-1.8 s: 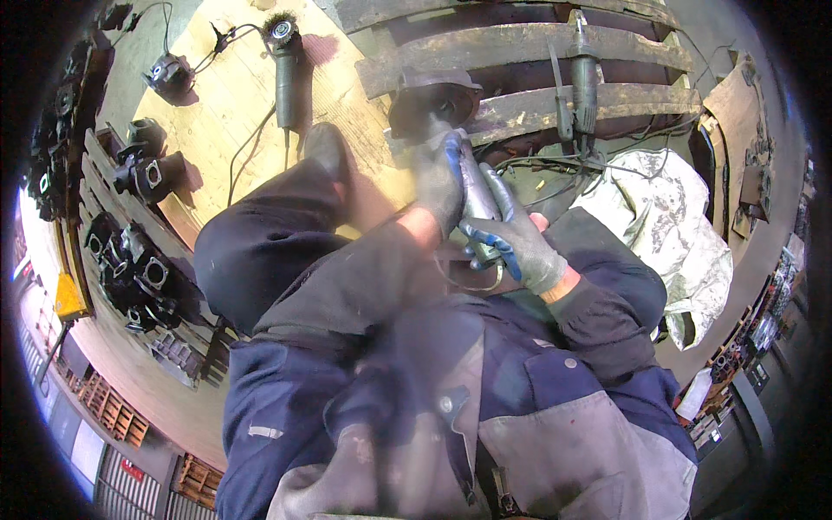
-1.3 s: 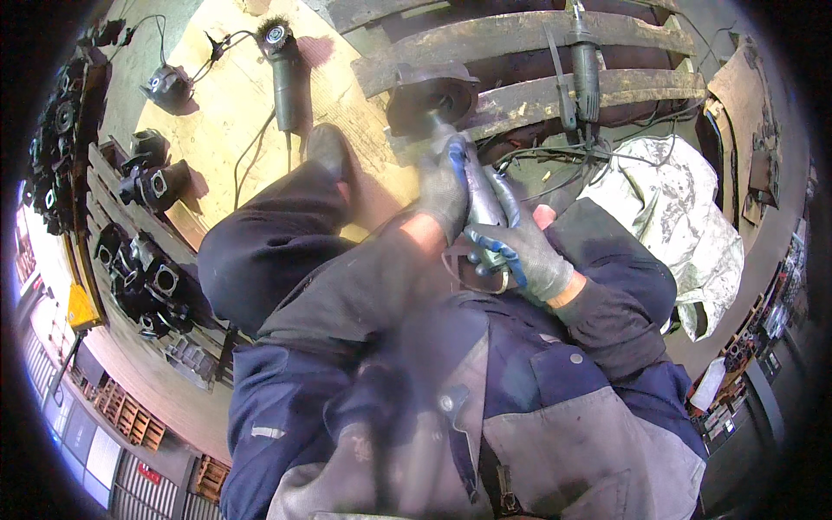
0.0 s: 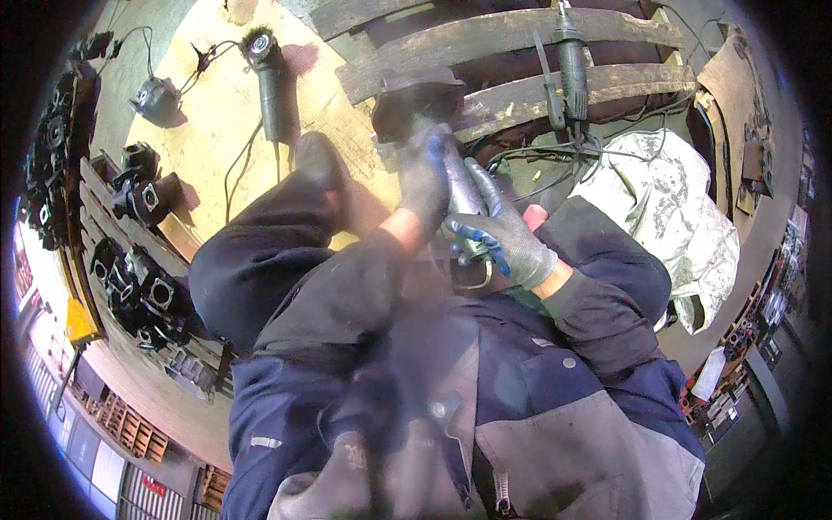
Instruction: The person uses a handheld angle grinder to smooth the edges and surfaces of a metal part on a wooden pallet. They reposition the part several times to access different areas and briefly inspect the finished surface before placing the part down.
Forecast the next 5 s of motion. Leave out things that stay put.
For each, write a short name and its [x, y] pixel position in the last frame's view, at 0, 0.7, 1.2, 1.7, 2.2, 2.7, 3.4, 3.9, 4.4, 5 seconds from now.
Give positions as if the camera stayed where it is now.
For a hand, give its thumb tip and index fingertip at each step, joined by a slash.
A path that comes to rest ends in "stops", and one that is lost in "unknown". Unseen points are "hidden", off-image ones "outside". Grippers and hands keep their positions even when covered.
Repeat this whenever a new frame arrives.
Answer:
dark grey corded straight grinder: [462, 190] [471, 199] [467, 187] [469, 198] [469, 189] [470, 202] [473, 195] [477, 207] [550, 168] [666, 128]
dark flanged cast metal part: [417, 108] [417, 108] [417, 108] [417, 108] [417, 108] [417, 108] [417, 108] [417, 108] [417, 108] [391, 109]
left hand: [435, 138]/[446, 141] [448, 142]/[439, 147] [442, 135]/[434, 137] [449, 137]/[436, 139] [446, 132]/[438, 135] [446, 144]/[443, 148] [450, 139]/[441, 146] [464, 158]/[442, 154] [489, 129]/[470, 107] [456, 89]/[416, 102]
right hand: [448, 223]/[465, 164] [466, 229]/[466, 195] [457, 221]/[472, 164] [464, 216]/[469, 168] [460, 224]/[468, 165] [481, 228]/[465, 203] [484, 216]/[471, 193] [490, 224]/[469, 200] [554, 228]/[563, 157] [668, 195]/[655, 118]

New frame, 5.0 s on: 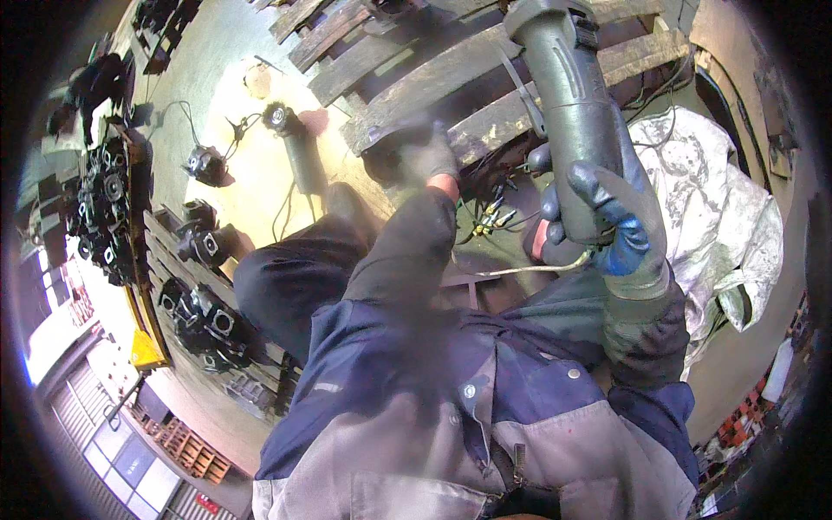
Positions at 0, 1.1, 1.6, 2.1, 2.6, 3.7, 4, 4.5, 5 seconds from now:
dark grey corded straight grinder: [572, 97] [571, 108] [565, 113] [544, 106] [546, 118] [509, 118] [499, 133] [485, 184] [485, 230]
dark flanged cast metal part: [394, 153] [404, 144] [405, 141] [392, 170] [397, 169] [392, 170] stops
left hand: [444, 124]/[416, 143] [396, 109]/[383, 123] [421, 128]/[396, 124] [404, 162]/[394, 154] [404, 154]/[389, 153] [372, 381]/[345, 342] [409, 391]/[370, 377] [422, 247]/[399, 176] [458, 181]/[475, 176]
right hand: [577, 168]/[577, 93] [575, 173]/[578, 88] [569, 174]/[571, 100] [551, 173]/[555, 102] [558, 181]/[557, 105] [513, 201]/[524, 101] [493, 201]/[509, 107] [489, 265]/[493, 180] [499, 304]/[508, 223]

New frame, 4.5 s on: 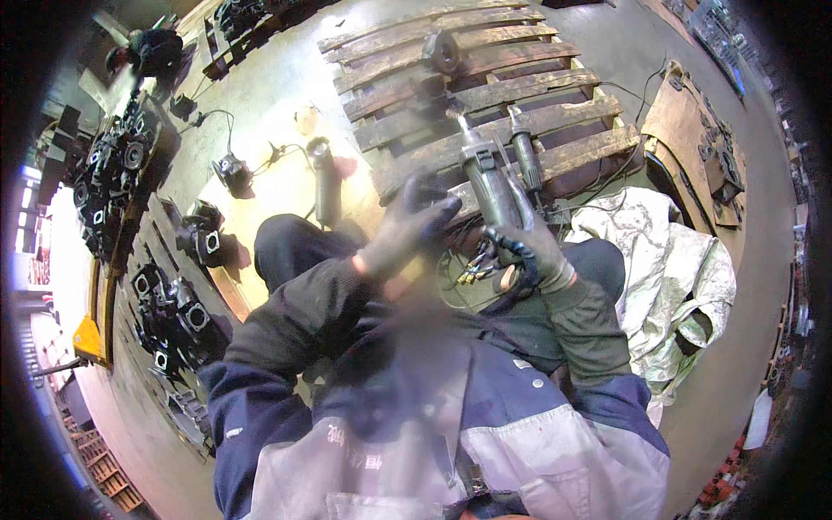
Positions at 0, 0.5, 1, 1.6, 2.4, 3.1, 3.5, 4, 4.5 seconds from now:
dark grey corded straight grinder: [490, 186] [484, 230] [485, 211] [474, 207] [473, 202] [468, 200] [468, 198] [485, 200] [477, 201]
left hand: [452, 208]/[440, 170] [467, 199]/[476, 204] [457, 186]/[475, 196] [445, 192]/[468, 197] [440, 192]/[470, 198] [432, 187]/[465, 197] [431, 182]/[459, 201] [447, 188]/[471, 200] [440, 188]/[468, 202]
right hand: [492, 233]/[492, 193] [499, 258]/[499, 228] [484, 245]/[490, 179] [473, 228]/[469, 181] [466, 217]/[462, 173] [473, 221]/[467, 177] [475, 216]/[470, 174] [494, 222]/[488, 192] [489, 223]/[481, 184]

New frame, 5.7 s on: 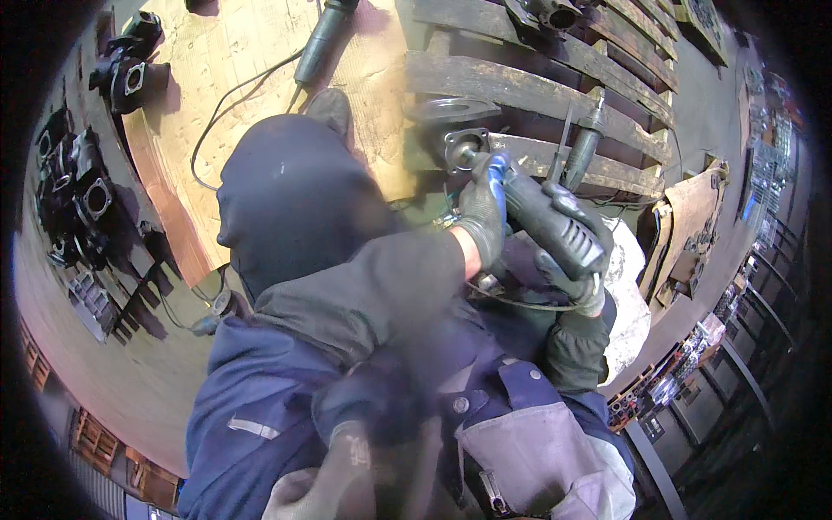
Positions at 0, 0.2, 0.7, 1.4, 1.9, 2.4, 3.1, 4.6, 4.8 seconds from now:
dark grey corded straight grinder: [536, 211] [543, 215] [544, 213] [554, 213] [567, 220] [559, 210] [553, 210] [562, 214] [552, 208]
left hand: [494, 155]/[512, 176] [496, 154]/[508, 171] [501, 155]/[513, 173] [518, 156]/[524, 173] [545, 164]/[534, 184] [503, 153]/[524, 170] [508, 160]/[518, 177] [518, 153]/[527, 168] [510, 154]/[518, 172]
right hand: [539, 261]/[558, 199] [542, 264]/[560, 201] [546, 263]/[568, 199] [559, 267]/[584, 204] [574, 281]/[605, 216] [563, 254]/[585, 205] [557, 246]/[572, 208] [562, 259]/[586, 206] [558, 251]/[573, 216]

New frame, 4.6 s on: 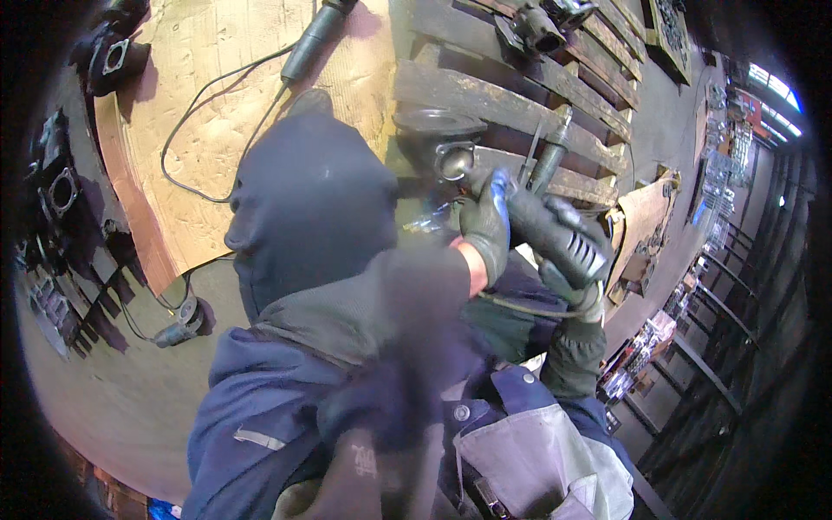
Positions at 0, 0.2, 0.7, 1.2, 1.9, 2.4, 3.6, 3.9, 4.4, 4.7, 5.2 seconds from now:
dark grey corded straight grinder: [536, 222] [528, 217] [527, 214] [529, 216] [527, 215] [520, 208] [544, 233] [548, 226] [524, 221] [526, 221] [522, 216]
left hand: [497, 166]/[501, 179] [491, 167]/[492, 183] [485, 170]/[493, 181] [488, 167]/[499, 182] [486, 171]/[492, 184] [481, 163]/[475, 186] [526, 180]/[526, 190] [524, 173]/[534, 184] [496, 171]/[494, 185] [496, 168]/[486, 188] [489, 166]/[489, 181]
right hand: [538, 262]/[559, 217] [537, 256]/[550, 225] [536, 251]/[545, 221] [539, 254]/[558, 211] [537, 253]/[550, 223] [528, 249]/[545, 202] [541, 276]/[576, 226] [545, 268]/[574, 216] [532, 265]/[553, 213] stops

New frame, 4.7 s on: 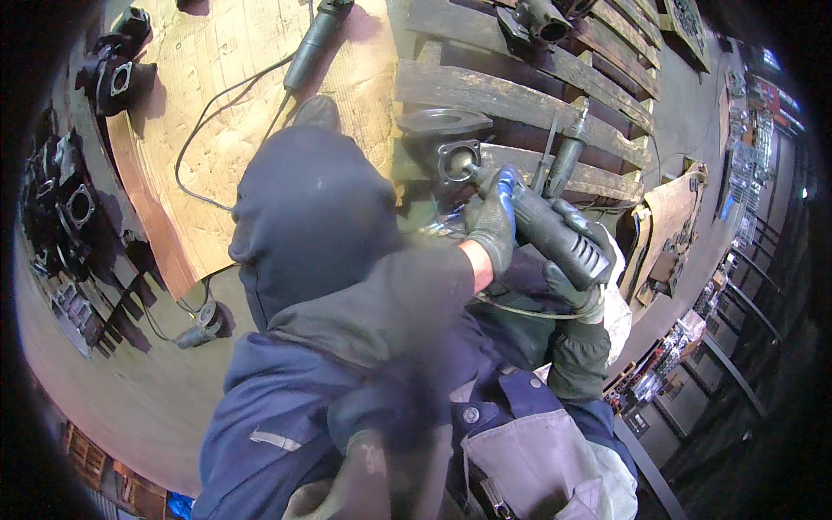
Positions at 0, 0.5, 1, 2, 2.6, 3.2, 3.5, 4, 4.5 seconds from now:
dark grey corded straight grinder: [538, 222] [534, 216] [535, 218] [537, 219] [521, 220] [540, 227] [537, 228] [659, 264] hidden
dark flanged cast metal part: [450, 149] [450, 149] [450, 149] [450, 149] [450, 149] [450, 149] [450, 149] [450, 149] [422, 151]
left hand: [504, 166]/[499, 188] [498, 164]/[502, 180] [495, 166]/[499, 182] [495, 166]/[497, 179] [487, 171]/[507, 179] [508, 157]/[528, 182] [520, 160]/[545, 181] [462, 86]/[438, 74] [435, 111]/[419, 100]
right hand: [544, 268]/[568, 213] [543, 265]/[565, 209] [545, 268]/[566, 209] [538, 266]/[560, 205] [530, 263]/[538, 219] [549, 268]/[579, 236] [543, 246]/[561, 203] [652, 268]/[677, 256] unknown

